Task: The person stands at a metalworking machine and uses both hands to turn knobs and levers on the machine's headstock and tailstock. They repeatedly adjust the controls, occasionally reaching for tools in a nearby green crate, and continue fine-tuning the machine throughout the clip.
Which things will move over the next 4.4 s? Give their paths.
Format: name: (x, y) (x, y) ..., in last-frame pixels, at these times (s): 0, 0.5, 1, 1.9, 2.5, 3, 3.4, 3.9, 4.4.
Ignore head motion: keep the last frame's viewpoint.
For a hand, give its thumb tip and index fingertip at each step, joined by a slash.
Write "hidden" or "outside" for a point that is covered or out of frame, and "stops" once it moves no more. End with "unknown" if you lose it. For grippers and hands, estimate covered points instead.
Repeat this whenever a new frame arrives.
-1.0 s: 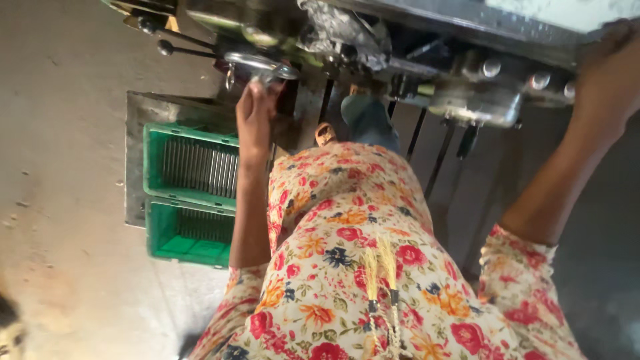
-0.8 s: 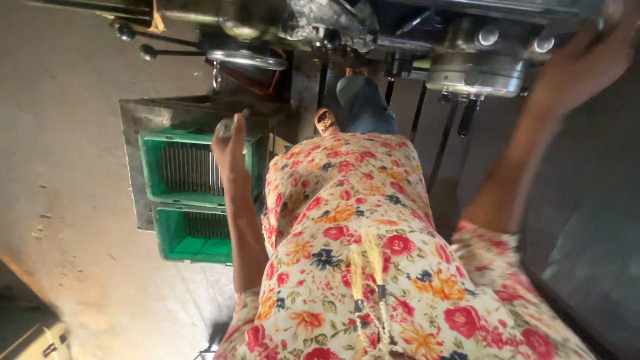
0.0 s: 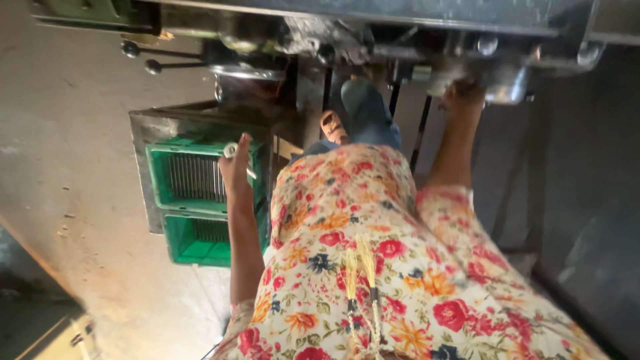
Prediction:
metal T-handle chuck key: (235, 155) (232, 158) (227, 159) (224, 179) (226, 172) (224, 176) (221, 176) (231, 165) (230, 163)
left hand: (243, 135)/(247, 139) (242, 133)/(245, 143) (232, 135)/(238, 140) (224, 157)/(230, 165) (227, 150)/(233, 153) (224, 154)/(231, 155) (224, 154)/(230, 158) (236, 142)/(239, 152) (235, 138)/(239, 147)
right hand: (450, 66)/(451, 73) (461, 81)/(470, 86) (459, 85)/(485, 80) (484, 66)/(494, 70) (492, 72)/(501, 73) (491, 70)/(499, 73) (503, 67)/(510, 75) (503, 66)/(515, 68) (506, 71)/(526, 62)

